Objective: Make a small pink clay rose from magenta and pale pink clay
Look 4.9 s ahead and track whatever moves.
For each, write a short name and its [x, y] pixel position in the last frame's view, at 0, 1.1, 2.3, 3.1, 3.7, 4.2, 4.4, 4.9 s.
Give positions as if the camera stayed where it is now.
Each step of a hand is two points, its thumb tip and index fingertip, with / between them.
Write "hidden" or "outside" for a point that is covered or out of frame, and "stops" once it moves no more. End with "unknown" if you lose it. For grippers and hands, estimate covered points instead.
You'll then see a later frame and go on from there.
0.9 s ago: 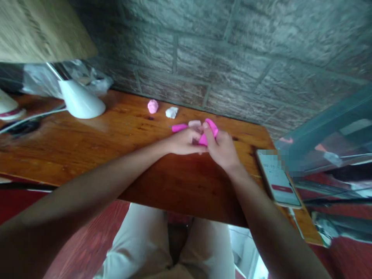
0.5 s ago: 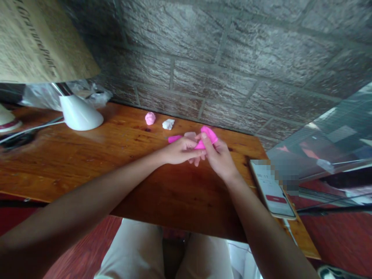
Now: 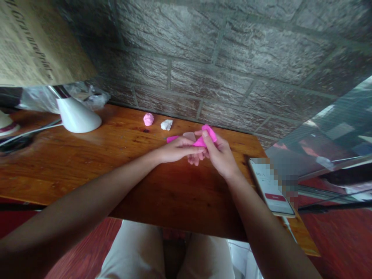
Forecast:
left hand: [208, 151]/[202, 161] [206, 145]/[203, 156] [203, 154]/[208, 140] [203, 147]/[203, 151] [202, 141]/[198, 146] [201, 136]/[196, 141] [201, 137]/[196, 141] [200, 134]/[195, 136]
right hand: [202, 132]/[193, 138] [205, 133]/[197, 136] [208, 129]/[208, 145] [205, 132]/[200, 141] [202, 137]/[200, 135] [201, 137]/[198, 134] [199, 138]/[196, 131] [200, 136]/[198, 128]

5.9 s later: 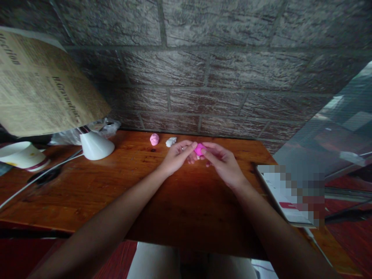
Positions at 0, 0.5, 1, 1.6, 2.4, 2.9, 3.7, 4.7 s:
left hand: [200, 144]/[197, 151] [201, 148]/[199, 149] [200, 147]/[199, 148] [199, 149]/[199, 149] [205, 150]/[197, 153] [206, 159]/[200, 142] [204, 158]/[202, 145] [205, 156]/[203, 150]
right hand: [202, 151]/[200, 145] [205, 147]/[204, 143] [208, 144]/[206, 145] [205, 147]/[201, 148] [204, 147]/[196, 151] [205, 147]/[200, 153] [204, 149]/[201, 149] [202, 149]/[199, 147]

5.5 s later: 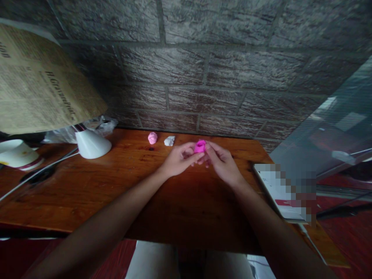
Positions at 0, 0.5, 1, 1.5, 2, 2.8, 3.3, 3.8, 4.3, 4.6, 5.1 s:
magenta clay petal piece: [200, 146] [198, 146] [202, 149] [200, 144] [196, 144] [194, 148] [199, 156] [199, 155] [200, 155] [201, 154] [200, 151]
left hand: [205, 157]/[204, 151] [202, 152]/[202, 153] [203, 149]/[201, 156] [201, 150]/[199, 146] [198, 148]/[197, 142] [195, 141]/[193, 142] [201, 149]/[200, 150] [200, 150]/[200, 146] stops
right hand: [205, 146]/[195, 145] [201, 149]/[196, 146] [204, 146]/[199, 147] [204, 147]/[202, 144] [197, 153]/[199, 146] [196, 154]/[197, 151] [200, 150]/[197, 145] stops

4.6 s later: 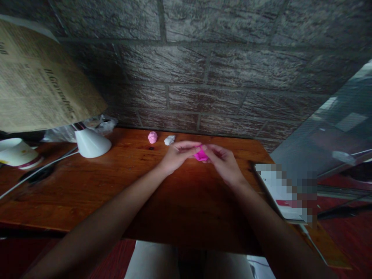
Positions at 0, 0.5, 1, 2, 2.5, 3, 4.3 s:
magenta clay petal piece: [201, 153] [201, 150] [201, 150] [202, 146] [201, 146] stops
right hand: [202, 148]/[199, 149] [202, 148]/[201, 144] stops

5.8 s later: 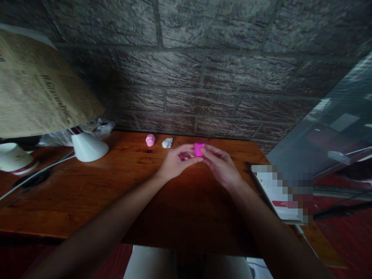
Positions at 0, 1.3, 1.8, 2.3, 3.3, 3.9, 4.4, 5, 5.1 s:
magenta clay petal piece: [199, 150] [210, 147] [203, 146] [199, 149] stops
pale pink clay bud with magenta stem: [186, 156] [188, 154] [196, 153] [197, 157] stops
left hand: [203, 160]/[199, 150] [190, 160]/[192, 148] [199, 162]/[195, 146] [200, 165]/[196, 148] stops
right hand: [201, 150]/[198, 145] [210, 145]/[209, 143] [201, 151]/[203, 140] [199, 154]/[199, 143] [199, 152]/[198, 146] [201, 150]/[198, 147] [200, 151]/[197, 147] [204, 147]/[199, 145] [203, 148]/[199, 145]

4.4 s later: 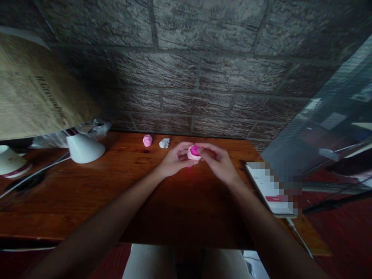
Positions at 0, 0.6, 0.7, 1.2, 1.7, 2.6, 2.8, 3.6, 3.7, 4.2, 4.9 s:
magenta clay petal piece: [195, 150] [196, 150] [195, 150] [195, 150] [194, 148] [194, 145] [200, 145] [212, 138] [218, 131] [217, 131] [211, 130]
pale pink clay bud with magenta stem: [193, 157] [194, 157] [194, 157] [191, 157] [192, 156] [195, 153] [200, 152] [209, 145] [214, 139] [215, 138] [212, 137]
left hand: [196, 164]/[193, 147] [197, 165]/[194, 148] [197, 165]/[194, 148] [196, 163]/[193, 147] [195, 161]/[193, 146] [195, 160]/[191, 142] [195, 160]/[192, 147] [194, 159]/[191, 153] stops
right hand: [196, 150]/[193, 146] [200, 146]/[195, 144] [199, 147]/[195, 144] [195, 151]/[193, 149] [196, 150]/[196, 141] [192, 160]/[191, 155] [195, 157]/[194, 150] [202, 150]/[204, 148] [207, 145]/[208, 144] [209, 146]/[212, 145] [209, 145]/[211, 142]

